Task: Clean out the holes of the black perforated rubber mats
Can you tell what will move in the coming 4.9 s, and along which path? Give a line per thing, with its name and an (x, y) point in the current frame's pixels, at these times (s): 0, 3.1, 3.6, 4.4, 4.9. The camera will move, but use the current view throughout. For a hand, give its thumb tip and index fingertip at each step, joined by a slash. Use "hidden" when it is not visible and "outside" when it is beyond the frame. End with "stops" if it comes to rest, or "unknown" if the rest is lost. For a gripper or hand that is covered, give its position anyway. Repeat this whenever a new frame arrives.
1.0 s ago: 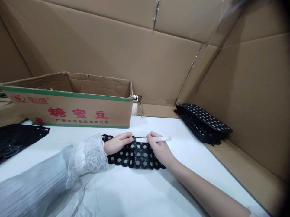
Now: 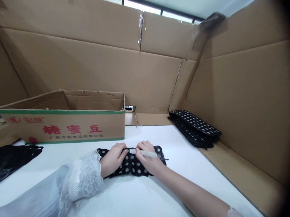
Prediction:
white pen-shaped tool: (143, 153) (143, 159) (141, 150) (139, 152) (136, 155)
left hand: (128, 149)/(127, 153) (124, 150)/(125, 152) (124, 152)/(125, 152) (124, 159)/(128, 156) (123, 159)/(128, 157)
right hand: (139, 148)/(139, 153) (144, 150)/(143, 140) (136, 154)/(139, 150) (139, 154)/(131, 145) (131, 161)/(134, 159)

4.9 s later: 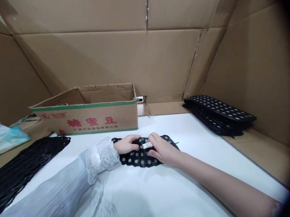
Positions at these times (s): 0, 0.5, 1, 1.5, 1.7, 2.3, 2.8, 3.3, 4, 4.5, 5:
white pen-shaped tool: (151, 144) (152, 135) (153, 144) (150, 148) (150, 150) (151, 150) (149, 150) (147, 146) (148, 146) (148, 154) (148, 153)
left hand: (139, 147)/(143, 145) (139, 148)/(143, 146) (139, 147)/(142, 146) (140, 149)/(143, 147) (141, 149)/(143, 146) (141, 148)/(143, 144) (143, 149)/(142, 148) (142, 149)/(141, 149) (139, 151)/(141, 144) (140, 154)/(140, 147) (140, 154)/(137, 151)
right hand: (147, 149)/(150, 147) (152, 135)/(158, 145) (149, 147)/(158, 157) (150, 147)/(156, 156) (151, 148)/(158, 158) (151, 149)/(158, 159) (150, 148)/(154, 151) (146, 145)/(151, 148) (148, 147)/(154, 152) (148, 156)/(157, 163) (148, 155)/(154, 162)

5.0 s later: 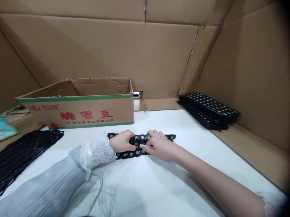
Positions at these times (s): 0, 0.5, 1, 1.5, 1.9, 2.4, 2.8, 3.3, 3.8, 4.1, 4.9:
black perforated rubber mat: (140, 146) (139, 146) (138, 146) (138, 144) (138, 142) (138, 139) (139, 141) (138, 141) (137, 142) (137, 142) (137, 138)
white pen-shaped tool: (143, 146) (143, 146) (142, 145) (144, 139) (147, 134) (149, 128) (161, 118) (161, 126) (157, 120) (162, 122) (143, 146)
left hand: (136, 146)/(133, 144) (136, 144)/(135, 145) (136, 145)/(137, 144) (133, 143)/(134, 144) (137, 142)/(136, 144) (135, 138)/(137, 136) (136, 142)/(138, 128) (138, 150)/(140, 143) (138, 150)/(135, 142) (137, 155)/(133, 144) (131, 135)/(132, 136)
right hand: (143, 147)/(149, 154) (143, 147)/(152, 154) (143, 145)/(153, 154) (140, 142)/(146, 144) (140, 139)/(146, 140) (148, 131)/(152, 138) (162, 118)/(158, 124) (160, 121)/(154, 117) (154, 126)/(152, 120) (154, 123)/(148, 120) (145, 143)/(139, 139)

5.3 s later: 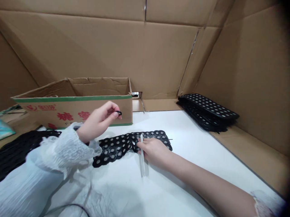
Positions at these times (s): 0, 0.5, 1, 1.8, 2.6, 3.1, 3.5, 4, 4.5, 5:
white pen-shaped tool: (142, 154) (144, 152) (153, 137) (149, 134) (143, 132) (142, 133) stops
left hand: (120, 114)/(121, 113) (113, 99)/(113, 101) (132, 148)/(131, 146) (133, 148)/(130, 150) (132, 147)/(130, 150) (132, 147)/(130, 151) (130, 147)/(132, 147) (130, 148)/(129, 149) (132, 149)/(128, 150) (125, 148)/(125, 152)
right hand: (140, 150)/(141, 151) (142, 149)/(142, 149) (145, 132)/(138, 129) (144, 138)/(145, 136) (141, 133)/(141, 133) (140, 138)/(141, 134) (139, 140)/(139, 135) (140, 138)/(142, 135) stops

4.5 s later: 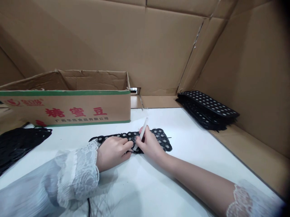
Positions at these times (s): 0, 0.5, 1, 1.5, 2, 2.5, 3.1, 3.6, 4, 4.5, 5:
white pen-shaped tool: (141, 134) (142, 134) (142, 134) (141, 134) (142, 134) (141, 134) (141, 134) (140, 134) (149, 126) (150, 132) (154, 131)
thin black rubber scrap: (130, 151) (128, 150) (123, 152) (120, 151) hidden hidden hidden (85, 71) hidden hidden hidden
left hand: (130, 149)/(126, 150) (123, 148)/(122, 152) (123, 151)/(124, 151) (113, 150)/(111, 152) unknown
right hand: (139, 137)/(141, 134) (139, 137)/(141, 134) (139, 137)/(141, 134) (139, 137)/(140, 134) (139, 137)/(141, 134) (138, 137)/(140, 134) (138, 138)/(140, 134) (137, 138)/(140, 135) (146, 128)/(147, 126) (143, 131)/(145, 136) (145, 127)/(147, 136)

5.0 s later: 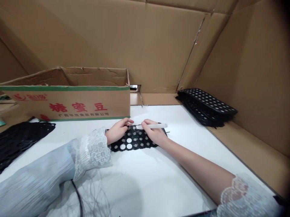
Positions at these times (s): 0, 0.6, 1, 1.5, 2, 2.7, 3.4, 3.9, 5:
white pen-shaped tool: (152, 126) (152, 126) (151, 128) (146, 128) (153, 129) (149, 135) (151, 133) (150, 136) (152, 132)
left hand: (126, 129)/(134, 124) (127, 130)/(135, 126) (133, 127)/(130, 130) (133, 128)/(130, 130) (135, 135)/(133, 135) (134, 134)/(132, 135) (135, 138)/(133, 134) (134, 141)/(130, 137) (135, 136)/(132, 137)
right hand: (144, 122)/(146, 130) (145, 122)/(144, 130) (141, 125)/(142, 131) (138, 124)/(140, 127) (142, 128)/(145, 137) (139, 132)/(142, 137) (139, 134)/(143, 140) (139, 137)/(143, 142) (139, 131)/(143, 137)

